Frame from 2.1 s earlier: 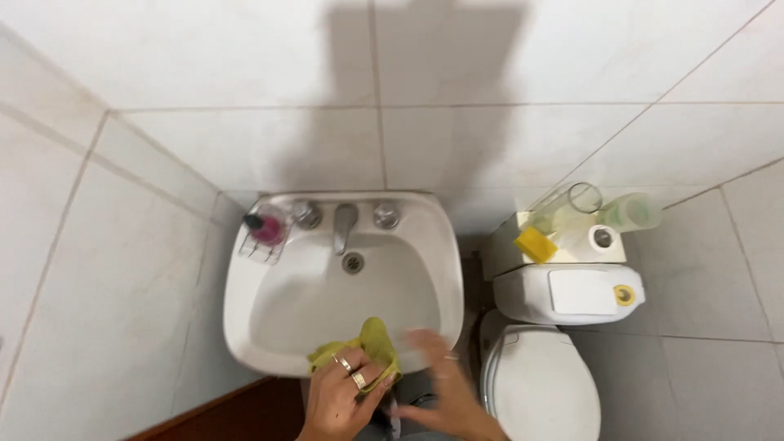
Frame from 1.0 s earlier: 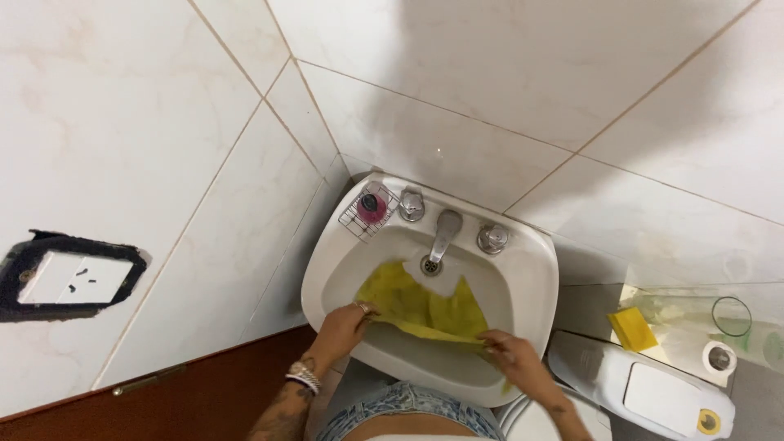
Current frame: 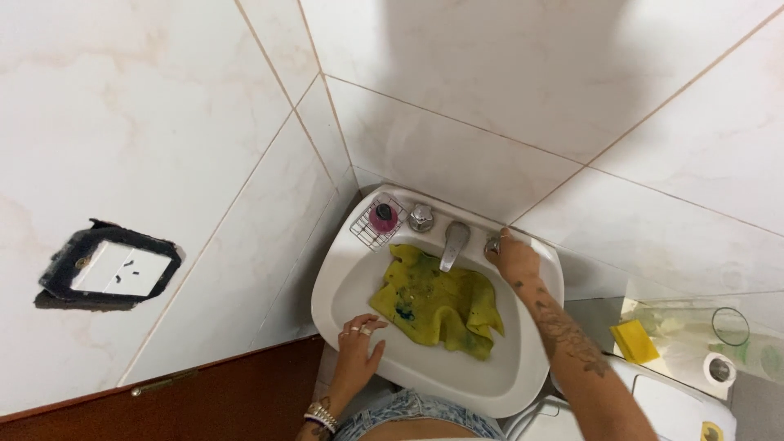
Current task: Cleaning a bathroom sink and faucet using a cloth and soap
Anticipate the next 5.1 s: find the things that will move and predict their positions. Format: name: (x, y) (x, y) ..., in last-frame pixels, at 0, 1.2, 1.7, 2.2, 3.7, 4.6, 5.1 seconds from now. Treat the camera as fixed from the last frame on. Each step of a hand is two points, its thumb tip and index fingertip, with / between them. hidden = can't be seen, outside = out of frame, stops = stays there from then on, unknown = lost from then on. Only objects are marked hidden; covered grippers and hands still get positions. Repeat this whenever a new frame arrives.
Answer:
small clear soap bottle: hidden hidden (554, 267) (553, 270) (446, 285) (459, 287) (466, 286)
clear pump cap with tube: hidden hidden hidden (515, 272) (414, 287) (411, 297) (392, 297)
right hand: (493, 253)/(505, 231) (566, 284)/(574, 282) (539, 268)/(557, 261) (572, 270)/(578, 270) (454, 269)/(453, 269) (457, 303)/(455, 279) (466, 300)/(463, 276)

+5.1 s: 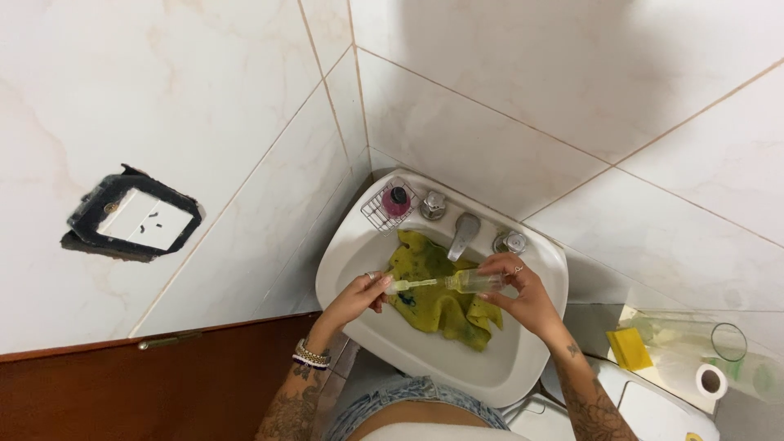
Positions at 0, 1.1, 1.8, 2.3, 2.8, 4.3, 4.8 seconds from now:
small clear soap bottle: (479, 282) (459, 279) (446, 287) (497, 302) (491, 283) (477, 295) (462, 302)
clear pump cap with tube: (402, 285) (399, 289) (386, 287) (397, 289) (393, 290) (399, 296) (413, 289)
left hand: (388, 277)/(393, 289) (386, 288)/(385, 296) (369, 287)/(370, 294) (382, 287)/(382, 294) (377, 288)/(378, 295) (385, 293)/(383, 298) (400, 292)/(398, 296)
right hand: (478, 295)/(477, 271) (460, 291)/(448, 263) (452, 300)/(440, 272) (497, 316)/(489, 288) (495, 296)/(486, 271) (493, 287)/(482, 298) (474, 294)/(455, 315)

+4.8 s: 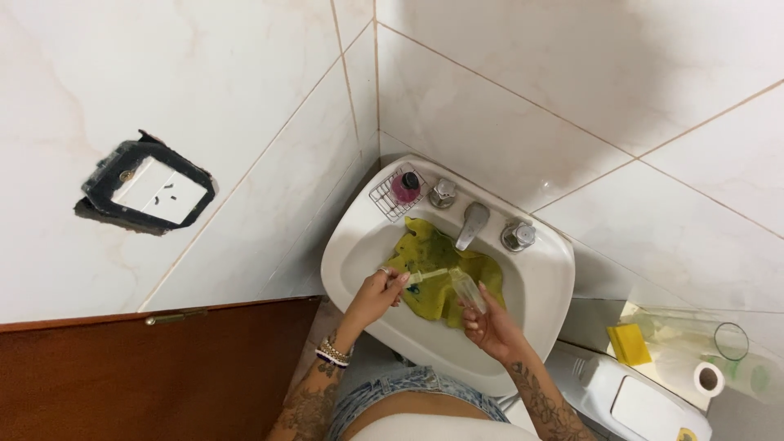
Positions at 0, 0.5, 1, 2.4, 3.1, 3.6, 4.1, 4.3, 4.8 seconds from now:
small clear soap bottle: (468, 292) (459, 293) (471, 287) (451, 281) (478, 286) (512, 283) (591, 293) (617, 298) (717, 381)
clear pump cap with tube: (419, 277) (426, 275) (413, 265) (425, 261) (444, 266) (485, 284) hidden hidden hidden
left hand: (406, 279)/(403, 283) (417, 280)/(413, 290) (402, 270)/(398, 276) (425, 256)/(420, 260) (448, 263)/(447, 268) (325, 310)/(324, 294) (249, 354)/(242, 332) (277, 335)/(273, 320) (375, 275)/(359, 268)
right hand: (480, 285)/(460, 304) (473, 286)/(446, 301) (486, 284)/(474, 284) (452, 302)/(465, 269) (483, 300)/(481, 278) (517, 287)/(524, 277) (584, 290)/(601, 287) (609, 301)/(624, 298) (694, 375)/(713, 396)

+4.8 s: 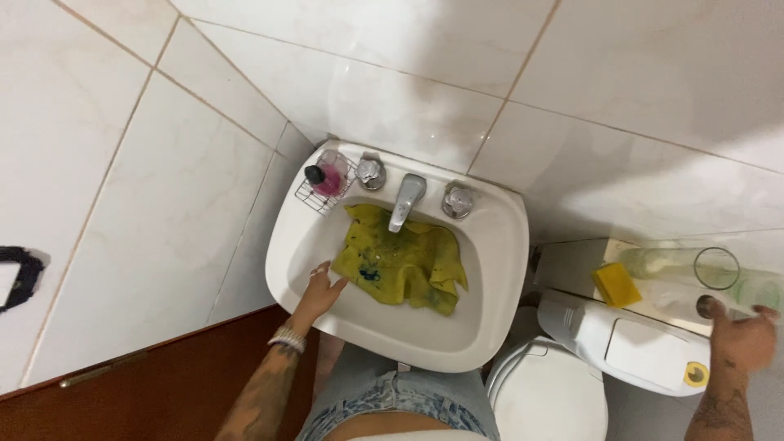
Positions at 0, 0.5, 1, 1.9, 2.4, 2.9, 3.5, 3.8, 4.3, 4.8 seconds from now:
yellow cleaning cloth: (402, 261) (409, 258) (421, 268) (376, 236) (403, 223) (417, 236) (404, 240) (403, 234) (404, 234) (411, 231)
left hand: (348, 277)/(335, 270) (372, 257)/(363, 251) (426, 315)/(427, 284) (371, 219)/(359, 221) (417, 240)/(390, 218) (411, 227)/(407, 221) (384, 217)/(401, 233) (390, 230)/(382, 229) (376, 256)/(371, 248) (365, 273)/(367, 262)
right hand: (713, 298)/(738, 317) (437, 289)/(452, 262) (447, 281)/(452, 268) (469, 206)/(457, 196) (461, 274)/(456, 252) (439, 288)/(441, 274) (392, 225)/(406, 220) (393, 223)/(401, 215) (387, 232)/(392, 229) (386, 217)/(408, 218)

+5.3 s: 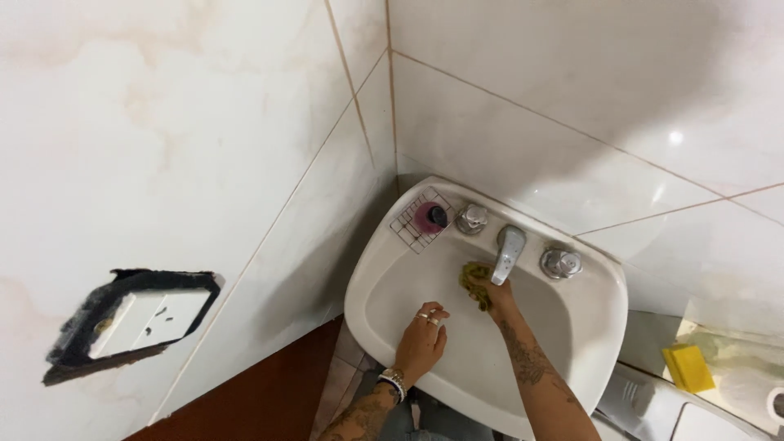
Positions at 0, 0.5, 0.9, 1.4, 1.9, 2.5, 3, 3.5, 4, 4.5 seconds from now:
yellow cleaning cloth: (477, 283) (479, 286) (480, 320) (490, 307) (485, 318) (467, 337) (488, 323) (497, 326) (500, 326) (490, 313)
left hand: (444, 325)/(447, 314) (449, 325)/(451, 314) (481, 326)/(474, 296) (477, 295)/(467, 298) (443, 303)/(427, 293) (448, 310)/(433, 312) (452, 301)/(431, 284) (440, 304)/(465, 314) (464, 304)/(464, 306) (453, 293)/(442, 291)
right hand: (468, 277)/(474, 265) (477, 264)/(474, 264) (500, 289)/(488, 288) (530, 300)/(507, 296) (565, 307)/(538, 304) (493, 328)/(490, 329) (553, 322)/(548, 345) (556, 304)/(534, 296) (559, 306)/(537, 302) (557, 305)/(551, 304)

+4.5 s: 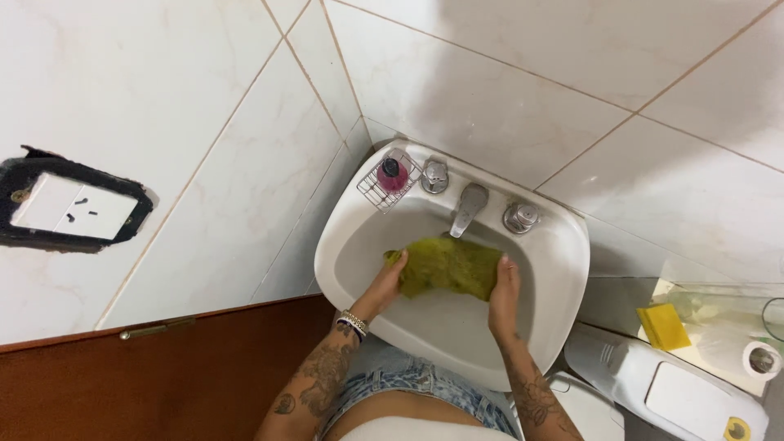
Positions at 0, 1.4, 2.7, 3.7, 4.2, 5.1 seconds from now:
yellow cleaning cloth: (448, 267) (450, 278) (446, 271) (431, 270) (433, 274) (458, 278)
left hand: (413, 249)/(409, 253) (427, 240)/(433, 256) (404, 232)/(406, 242) (444, 258)/(455, 273) (421, 256)/(432, 259) (463, 302)/(460, 300)
right hand: (503, 249)/(506, 256) (485, 252)/(483, 249) (503, 266)/(506, 271) (459, 246)/(463, 249) (454, 266)/(466, 269) (457, 256)/(452, 254)

